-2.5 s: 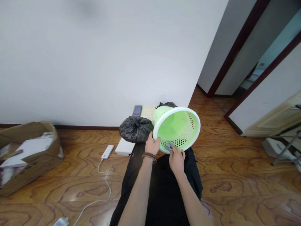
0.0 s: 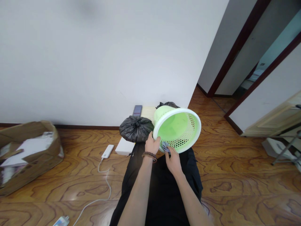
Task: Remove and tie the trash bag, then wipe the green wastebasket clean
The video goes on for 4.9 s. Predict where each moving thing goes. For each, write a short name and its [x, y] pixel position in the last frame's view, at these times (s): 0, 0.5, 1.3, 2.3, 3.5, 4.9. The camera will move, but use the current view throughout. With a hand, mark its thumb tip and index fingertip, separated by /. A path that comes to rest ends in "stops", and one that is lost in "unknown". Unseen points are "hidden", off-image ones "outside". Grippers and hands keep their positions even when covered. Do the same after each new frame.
small gray cloth: [166, 147] [166, 147] [165, 147] [165, 146] [170, 147] [175, 145]
right hand: [168, 152]/[165, 146] [168, 152]/[165, 146] [168, 153]/[165, 147] [169, 152]/[166, 146] [171, 150]/[172, 142] [179, 146]/[178, 146]

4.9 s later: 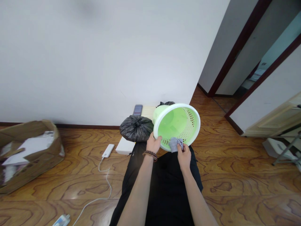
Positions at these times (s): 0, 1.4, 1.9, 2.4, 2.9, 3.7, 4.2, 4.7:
small gray cloth: [175, 144] [168, 148] [168, 147] [170, 148] [173, 148] [169, 146] [173, 141] [172, 141]
right hand: [179, 145]/[179, 145] [169, 150]/[167, 145] [170, 150]/[168, 145] [172, 150]/[170, 145] [175, 150]/[173, 146] [170, 152]/[169, 144] [176, 147]/[173, 141] [174, 147]/[172, 141]

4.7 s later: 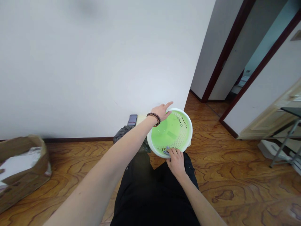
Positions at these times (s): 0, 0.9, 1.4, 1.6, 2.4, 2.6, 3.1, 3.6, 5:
green plastic wastebasket: [170, 132] [169, 135] [170, 136] [171, 138] [171, 137] [172, 140] stops
small gray cloth: [166, 151] [169, 152] [177, 149] [178, 148] [183, 143] [182, 148] [174, 156] [180, 152] [170, 161]
left hand: [171, 112]/[171, 103] [171, 116]/[172, 109] [164, 122]/[162, 117] [161, 126]/[158, 123] [161, 131]/[157, 127] [162, 138]/[158, 133] [160, 138]/[155, 134] [161, 139]/[156, 134] [161, 140]/[155, 135]
right hand: [170, 158]/[167, 151] [171, 158]/[169, 152] [178, 153]/[176, 150] [180, 153]/[178, 149] [186, 147]/[183, 143] [185, 152]/[181, 150] [177, 157]/[174, 153] [184, 155]/[180, 151] [175, 163]/[170, 159]

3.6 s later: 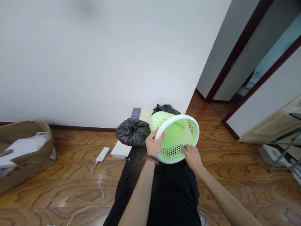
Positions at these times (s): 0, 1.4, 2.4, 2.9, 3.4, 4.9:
small gray cloth: [182, 148] [172, 156] [183, 148] [178, 152] [167, 158] [177, 150]
left hand: [166, 133]/[160, 128] [165, 135]/[159, 129] [163, 135]/[157, 129] [163, 135]/[157, 130] [162, 136]/[157, 131] [156, 134]/[151, 131]
right hand: [186, 152]/[181, 147] [176, 159]/[171, 154] [186, 153]/[182, 147] [182, 155]/[178, 149] [169, 161]/[165, 156] [180, 153]/[177, 149]

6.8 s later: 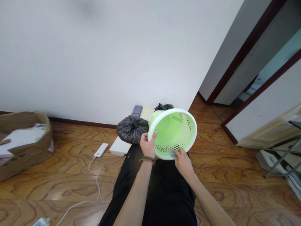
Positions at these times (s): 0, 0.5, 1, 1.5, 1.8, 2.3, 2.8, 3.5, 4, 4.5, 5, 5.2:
small gray cloth: [173, 153] [168, 155] [179, 148] [179, 149] [167, 155] [171, 155] [178, 150] [174, 154] [181, 149] [172, 153] [165, 155] [170, 154]
right hand: [177, 155]/[173, 151] [171, 158]/[168, 152] [182, 153]/[179, 149] [183, 152]/[179, 148] [172, 157]/[168, 152] [175, 157]/[172, 152] [180, 154]/[177, 150] [177, 157]/[176, 154] [184, 153]/[183, 151] [176, 157]/[173, 155] [169, 159]/[164, 155] [175, 157]/[171, 154]

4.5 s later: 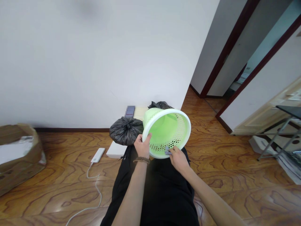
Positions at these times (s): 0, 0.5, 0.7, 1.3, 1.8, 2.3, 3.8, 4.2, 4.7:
small gray cloth: [167, 150] [160, 153] [166, 151] [159, 152] [162, 151] [159, 152] [161, 151] [160, 156] [164, 151]
left hand: [151, 135]/[147, 140] [152, 136]/[148, 141] [150, 135]/[146, 141] [151, 135]/[147, 141] [151, 134]/[147, 141] [151, 135]/[147, 141] [159, 139]/[154, 144] [149, 140]/[148, 143] [151, 140]/[151, 144]
right hand: [172, 153]/[169, 152] [164, 156]/[160, 153] [171, 153]/[166, 151] [162, 156]/[159, 151] [165, 153]/[163, 152] [162, 155]/[159, 152] [162, 156]/[162, 153] [163, 159]/[161, 157] [166, 153]/[163, 148]

